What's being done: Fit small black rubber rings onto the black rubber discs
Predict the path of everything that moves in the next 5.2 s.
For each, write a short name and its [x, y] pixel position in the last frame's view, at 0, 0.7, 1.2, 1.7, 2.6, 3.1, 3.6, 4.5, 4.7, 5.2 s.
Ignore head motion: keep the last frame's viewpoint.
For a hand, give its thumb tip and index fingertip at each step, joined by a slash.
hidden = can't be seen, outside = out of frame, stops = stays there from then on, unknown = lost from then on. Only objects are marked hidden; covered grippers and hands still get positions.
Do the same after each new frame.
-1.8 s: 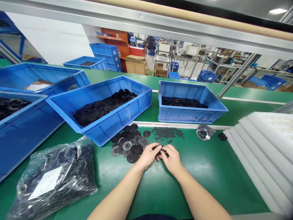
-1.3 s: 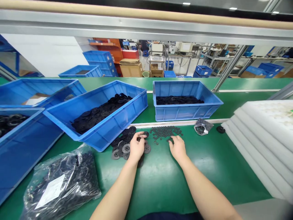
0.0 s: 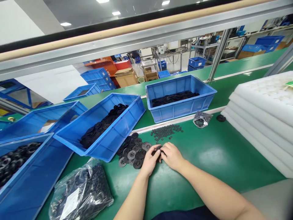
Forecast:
black rubber disc: [157, 150] [145, 151] hidden hidden hidden hidden hidden hidden hidden hidden
black rubber disc: hidden hidden [152, 152] [155, 146] [160, 152] [154, 151] hidden hidden hidden hidden
black rubber disc: hidden hidden hidden hidden hidden hidden [144, 145] [144, 145] [144, 144] [153, 149]
left hand: [161, 150]/[161, 146] [146, 147]/[145, 145] [152, 158]/[152, 148] [154, 145]/[153, 147] [161, 151]/[160, 150] [155, 149]/[153, 149] unknown
right hand: [161, 151]/[160, 153] [170, 141]/[168, 138] [171, 142]/[168, 142] [171, 141]/[170, 141] [162, 152]/[163, 152] [168, 142]/[168, 142] [173, 138]/[172, 137] [170, 141]/[169, 143] stops

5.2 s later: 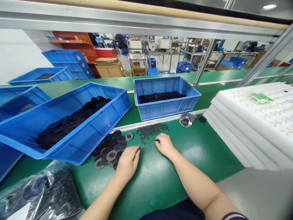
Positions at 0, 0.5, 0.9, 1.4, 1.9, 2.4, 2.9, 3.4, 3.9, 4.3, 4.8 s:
black rubber disc: [138, 149] [149, 160] [146, 159] [146, 156] [146, 148] [145, 149] [144, 151] [141, 153] hidden hidden hidden
black rubber disc: hidden hidden hidden hidden hidden hidden hidden hidden [129, 156] [132, 153] [127, 146]
left hand: [139, 153]/[142, 149] [149, 163]/[152, 160] [149, 161]/[149, 159] [149, 156]/[148, 156] [148, 149]/[148, 147] [146, 145]/[150, 147] [145, 156]/[151, 152] [146, 151]/[140, 148] [130, 162]/[125, 159] [132, 158]/[127, 154] [129, 144]/[132, 147]
right hand: [156, 142]/[155, 142] [155, 142]/[155, 141] [172, 128]/[172, 127] [176, 127]/[176, 124] [169, 129]/[169, 129] [144, 158]/[146, 153] [147, 155]/[148, 153] [163, 133]/[165, 129] [165, 132]/[164, 130] [164, 134]/[164, 133] [163, 133]/[162, 133]

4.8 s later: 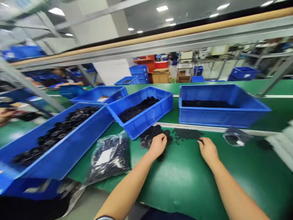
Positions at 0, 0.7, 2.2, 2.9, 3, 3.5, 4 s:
black rubber disc: [164, 139] [183, 150] [182, 151] [161, 136] [161, 137] hidden hidden
black rubber disc: hidden [170, 138] [170, 138] [170, 138] [170, 138] [171, 140] [178, 150]
left hand: [167, 138]/[168, 142] [183, 148]/[182, 149] [186, 153]/[183, 154] [165, 135]/[161, 134] [165, 136]/[163, 134] [171, 141]/[170, 138] [180, 147]/[179, 147]
right hand: [199, 141]/[198, 141] [184, 151]/[182, 150] [185, 153]/[186, 155] [203, 146]/[201, 145] [202, 146]/[200, 146] [194, 148]/[192, 147] [184, 151]/[181, 149]

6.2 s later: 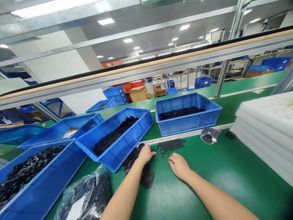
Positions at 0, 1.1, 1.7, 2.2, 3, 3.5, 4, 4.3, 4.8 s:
black rubber disc: [153, 152] [164, 165] [149, 158] hidden hidden hidden hidden hidden hidden
black rubber disc: hidden [148, 163] [150, 163] [151, 163] [159, 163] [163, 165] [164, 166] [164, 167] [154, 162]
left hand: [154, 153]/[151, 151] [164, 160]/[163, 164] [150, 155]/[148, 158] [151, 164]/[149, 162] [161, 159]/[160, 159] [165, 164]/[167, 165] [166, 165]/[168, 168] [166, 166]/[166, 167] [158, 160]/[157, 163]
right hand: [171, 161]/[169, 163] [168, 163]/[165, 162] [169, 161]/[169, 153] [170, 161]/[168, 156] [171, 160]/[171, 161] [167, 165]/[164, 166] [168, 166]/[164, 166] [170, 166]/[165, 162] [177, 153]/[178, 145]

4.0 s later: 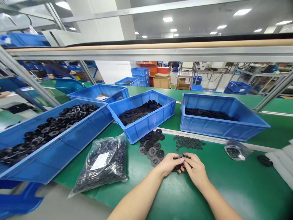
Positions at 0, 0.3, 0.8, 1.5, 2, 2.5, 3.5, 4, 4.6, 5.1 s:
black rubber disc: [179, 159] [180, 160] [174, 152] hidden hidden hidden hidden hidden hidden hidden
black rubber disc: hidden hidden hidden hidden hidden [176, 152] [174, 160] [181, 156] [182, 157] [172, 152]
left hand: [185, 159]/[184, 162] [184, 160]/[183, 161] [179, 152]/[177, 154] [155, 133]/[151, 121] [167, 159]/[167, 154] [177, 146]/[176, 148] [169, 145]/[174, 149] [179, 153]/[181, 153] [185, 156]/[183, 156] [176, 151]/[170, 148]
right hand: [185, 161]/[180, 159] [186, 161]/[182, 156] [192, 152]/[195, 145] [197, 156]/[192, 155] [194, 156]/[191, 155] [193, 155]/[191, 156] [176, 169]/[172, 165] [185, 161]/[181, 157] [184, 161]/[181, 157] [203, 158]/[202, 158]

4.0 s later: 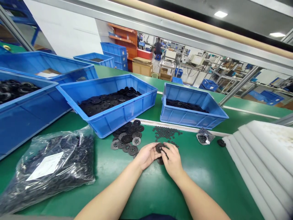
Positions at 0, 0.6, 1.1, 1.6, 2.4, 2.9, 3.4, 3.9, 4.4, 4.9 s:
black rubber disc: [160, 148] [161, 148] [150, 144] hidden hidden hidden hidden hidden hidden hidden
black rubber disc: [161, 161] [161, 161] [161, 161] [160, 158] [158, 155] [160, 153] [161, 153] [162, 153] [159, 152] [160, 153]
small black rubber ring: hidden hidden [179, 146] [177, 145] [167, 150] [166, 151] [164, 153] [165, 151] [162, 151] [162, 154]
left hand: [158, 144]/[160, 145] [164, 148]/[161, 147] [155, 143]/[149, 141] [162, 162]/[161, 156] [159, 161]/[157, 154] [158, 158]/[158, 152] [161, 159]/[158, 152] [162, 159]/[160, 151] [164, 151]/[162, 149] [165, 149]/[163, 149]
right hand: [163, 152]/[160, 149] [162, 152]/[159, 148] [179, 147]/[178, 147] [178, 147]/[176, 147] [166, 151]/[165, 152] [165, 152]/[165, 152] [163, 154]/[162, 155] [164, 152]/[164, 152] [164, 152]/[162, 153] [163, 153]/[161, 157]

